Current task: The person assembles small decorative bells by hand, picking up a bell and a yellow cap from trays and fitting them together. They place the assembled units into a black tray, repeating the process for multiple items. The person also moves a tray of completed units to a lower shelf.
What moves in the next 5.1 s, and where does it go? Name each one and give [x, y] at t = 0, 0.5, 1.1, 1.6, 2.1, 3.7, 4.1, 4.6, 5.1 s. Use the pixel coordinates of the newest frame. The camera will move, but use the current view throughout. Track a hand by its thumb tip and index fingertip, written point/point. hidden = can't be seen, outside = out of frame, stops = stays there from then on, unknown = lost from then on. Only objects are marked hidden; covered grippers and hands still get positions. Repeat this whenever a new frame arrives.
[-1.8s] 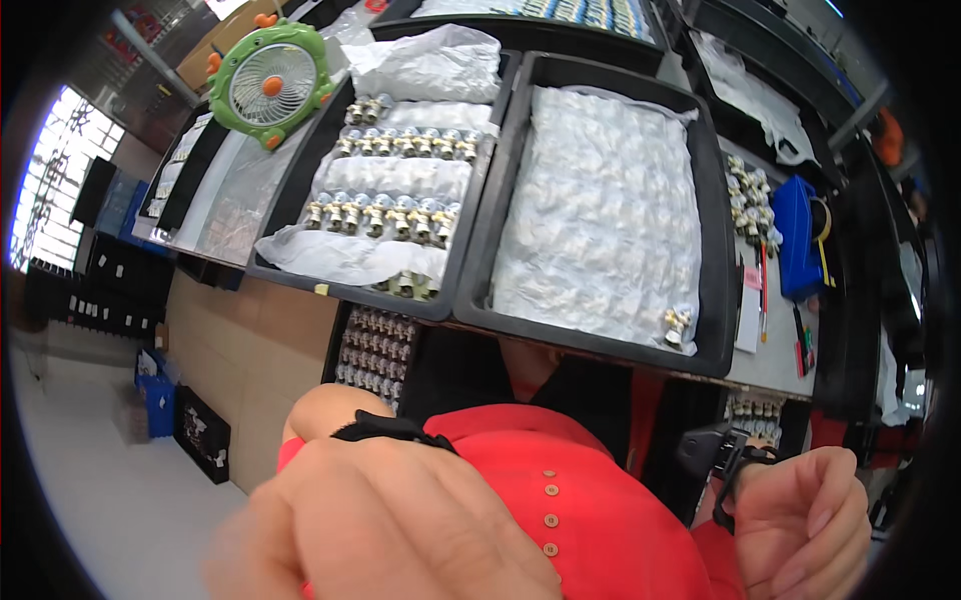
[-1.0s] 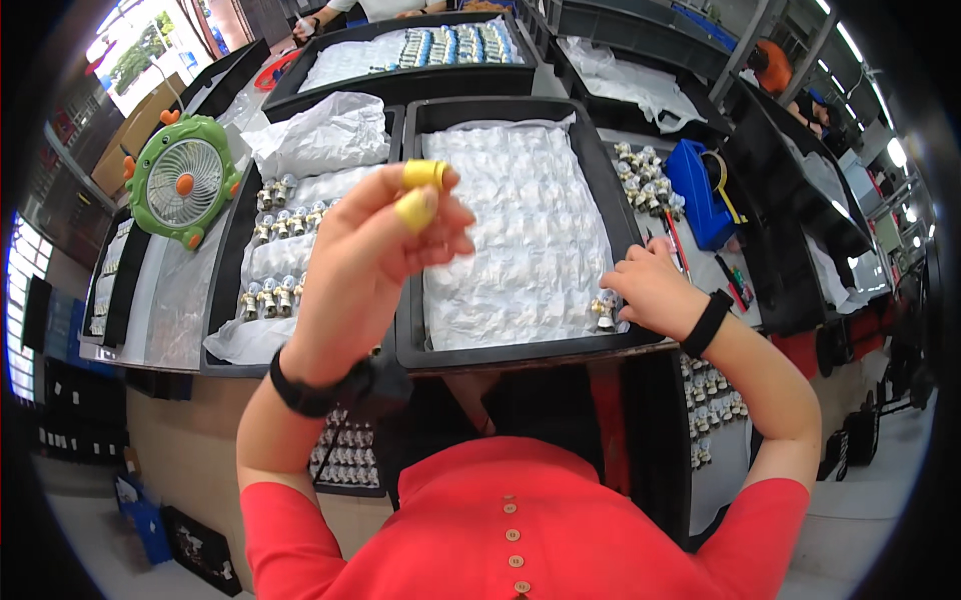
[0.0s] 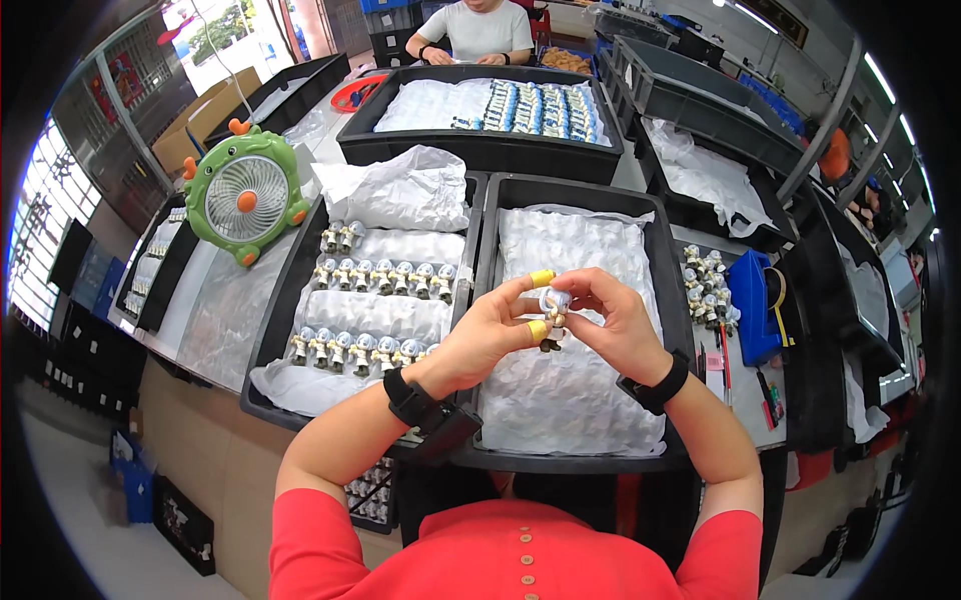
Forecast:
small white and gold figurine: [553, 316] [543, 309] [539, 308] [543, 306] [559, 301] [569, 283] [568, 287] [550, 304] [555, 297]
small white and gold figurine: [444, 280] [444, 280] [444, 280] [444, 280] [444, 280] [437, 242] [510, 280] [526, 291] [531, 296]
left hand: [547, 327]/[554, 278] [540, 319]/[540, 279] [536, 316]/[537, 281] [538, 314]/[537, 280] [521, 301]/[522, 260] [447, 259]/[441, 225] [511, 301]/[521, 248] [528, 321]/[539, 264] [525, 316]/[538, 260]
right hand: [567, 315]/[559, 284] [561, 320]/[554, 277] [551, 332]/[549, 277] [551, 332]/[548, 279] [555, 338]/[563, 270] [567, 320]/[575, 255] [563, 325]/[575, 256] [545, 344]/[555, 273] [546, 336]/[563, 269]

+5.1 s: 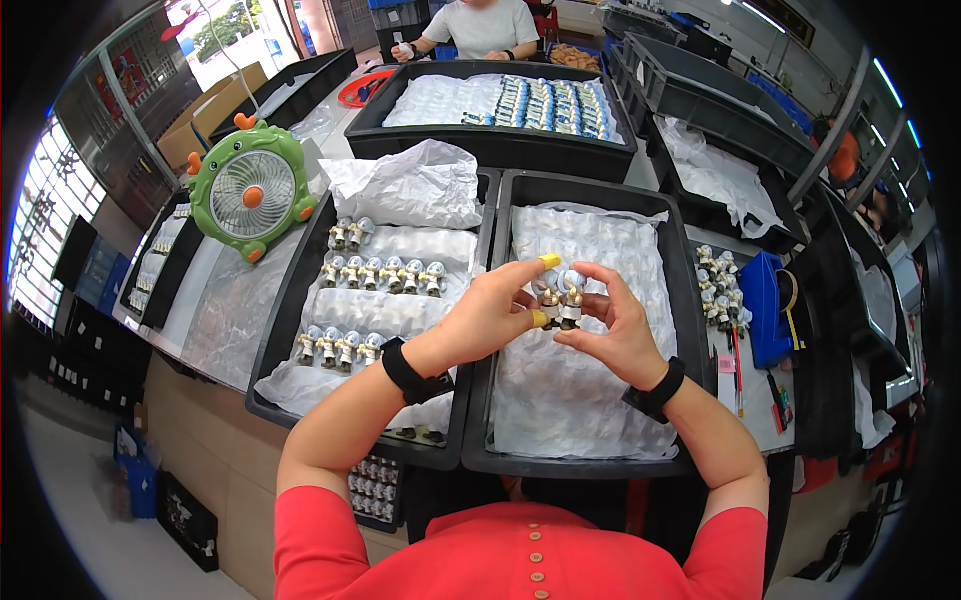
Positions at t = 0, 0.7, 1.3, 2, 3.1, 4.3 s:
small white and gold figurine: [571, 298] [572, 297] [567, 301] [574, 290] [591, 274] [585, 286]
small white and gold figurine: [547, 297] [550, 294] [536, 293] [445, 257] hidden [454, 281]
left hand: [540, 317]/[554, 259] [543, 318]/[554, 262] [536, 317]/[547, 267] [453, 275]/[454, 248] [486, 275]/[507, 251] [363, 243]/[349, 228]
right hand: [561, 337]/[578, 269] [563, 338]/[578, 268] [561, 342]/[574, 269] [570, 328]/[580, 260] [581, 309]/[596, 246] [582, 327]/[588, 254]

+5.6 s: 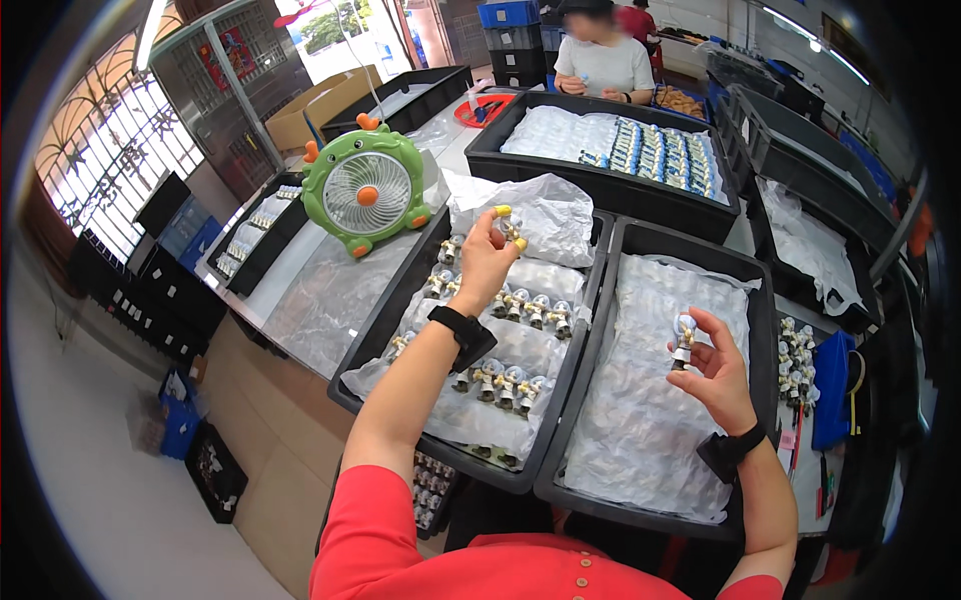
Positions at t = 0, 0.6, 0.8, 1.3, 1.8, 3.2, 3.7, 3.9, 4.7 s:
small white and gold figurine: [508, 229] [605, 273] [628, 295] [639, 315] [638, 319] [472, 238] [464, 243] [456, 246] [471, 257]
left hand: [520, 244]/[507, 213] [610, 300]/[610, 250] [630, 322]/[634, 272] [641, 344]/[646, 294] [641, 346]/[646, 298] [482, 251]/[474, 229] [467, 250]/[460, 234] [460, 252]/[455, 236] [648, 366]/[657, 312]

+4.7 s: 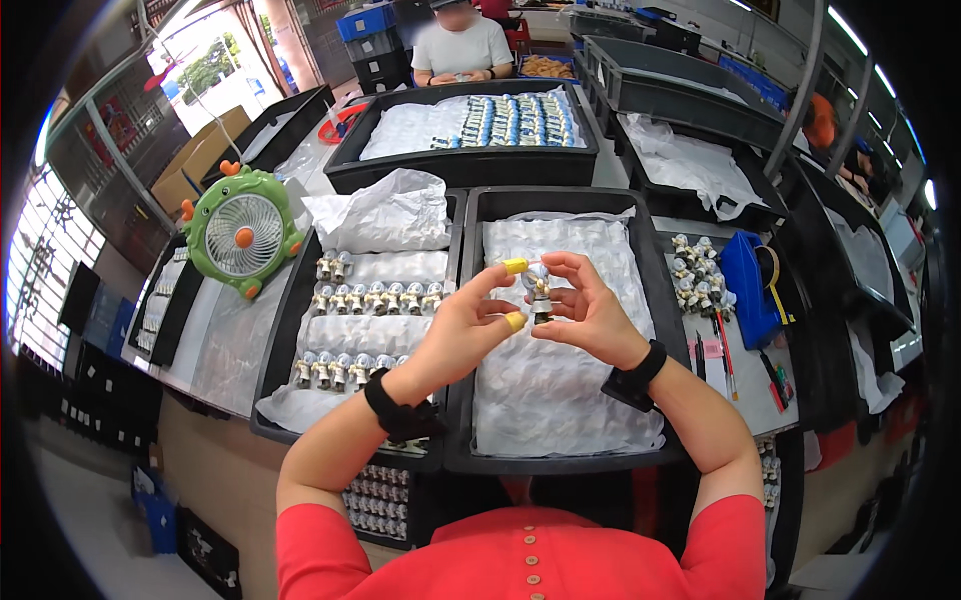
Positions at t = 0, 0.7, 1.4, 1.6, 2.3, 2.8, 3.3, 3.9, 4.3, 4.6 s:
small white and gold figurine: [539, 291] [542, 311] [627, 357] [640, 372] [703, 446] [698, 447] [700, 451] [700, 448] [667, 363] [570, 323]
small white and gold figurine: hidden [723, 543] [723, 543] [748, 533] [741, 469] [723, 460] [752, 518] [742, 508] hidden hidden
left hand: [516, 317]/[514, 265] [542, 318]/[547, 273] [628, 368]/[635, 315] [644, 389]/[652, 336] [699, 468]/[720, 426] [696, 466]/[711, 427] [697, 469]/[717, 431] [696, 464]/[724, 423] [670, 382]/[685, 325] [570, 338]/[581, 283]
right hand: [540, 332]/[545, 258] [774, 394]/[779, 371] [718, 555]/[731, 538] [732, 546]/[747, 526] [729, 484]/[744, 447] [715, 476]/[727, 438] [741, 534]/[757, 513] [737, 522]/[750, 505] [679, 411]/[704, 356] [617, 394]/[624, 351]

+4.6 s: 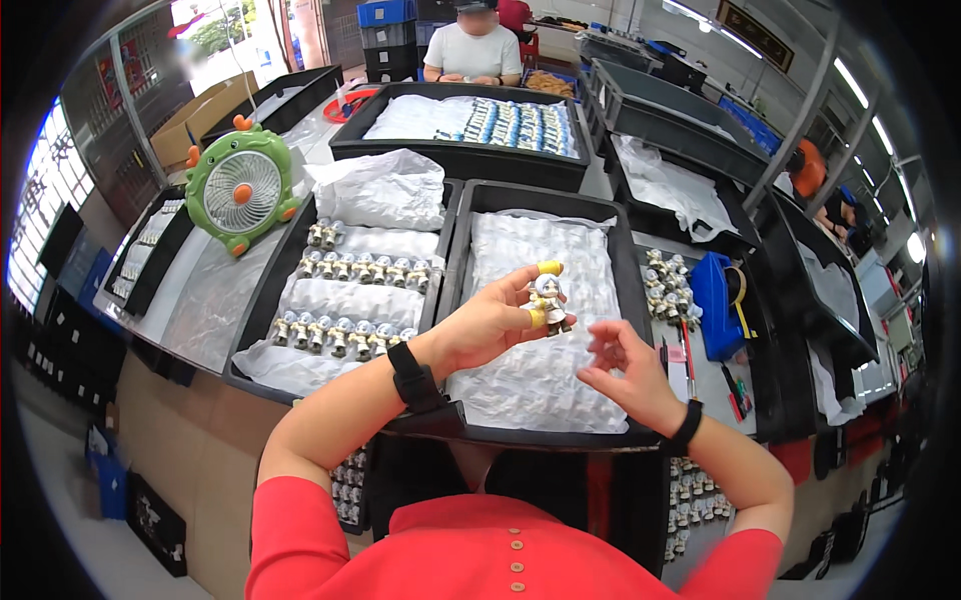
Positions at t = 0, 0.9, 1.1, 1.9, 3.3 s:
small white and gold figurine: [550, 301] [542, 281] [540, 283] [542, 275] [702, 544]
left hand: [549, 314]/[562, 268] [547, 299]/[549, 231] [546, 303]/[551, 234] [528, 274]/[541, 252] [565, 341]/[571, 329]
right hand: [587, 375]/[596, 336] [553, 301]/[569, 276] [555, 304]/[568, 281] [550, 302]/[565, 278] [698, 552]/[708, 535]

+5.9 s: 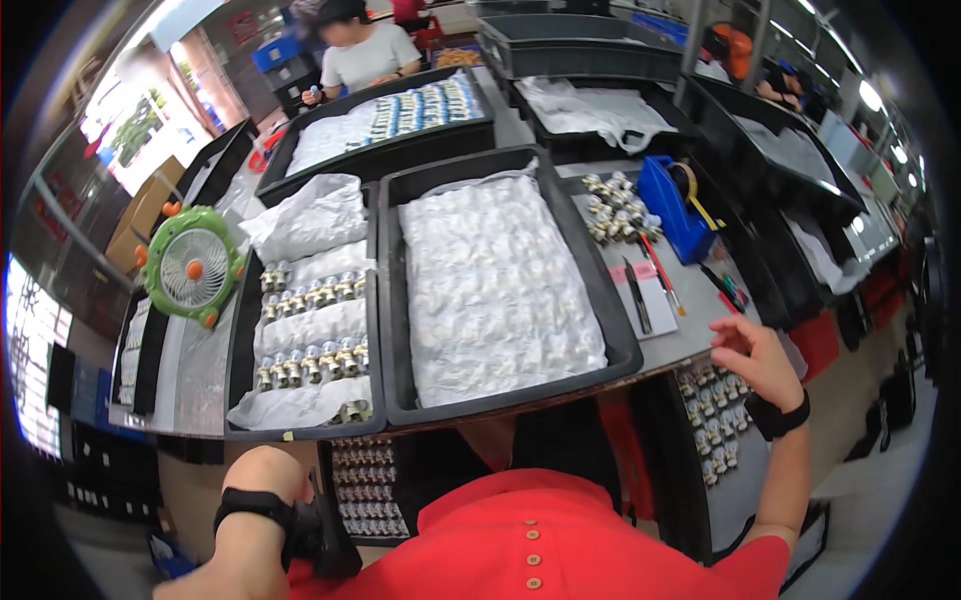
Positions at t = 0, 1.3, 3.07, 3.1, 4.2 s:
white tissue paper sheet: [495, 288] [495, 288] [495, 288] [495, 288] [496, 268]
right hand: [717, 355]/[715, 332] [613, 65]/[606, 75] [576, 235]/[570, 220] [573, 251]/[567, 234] [541, 256]/[546, 253]

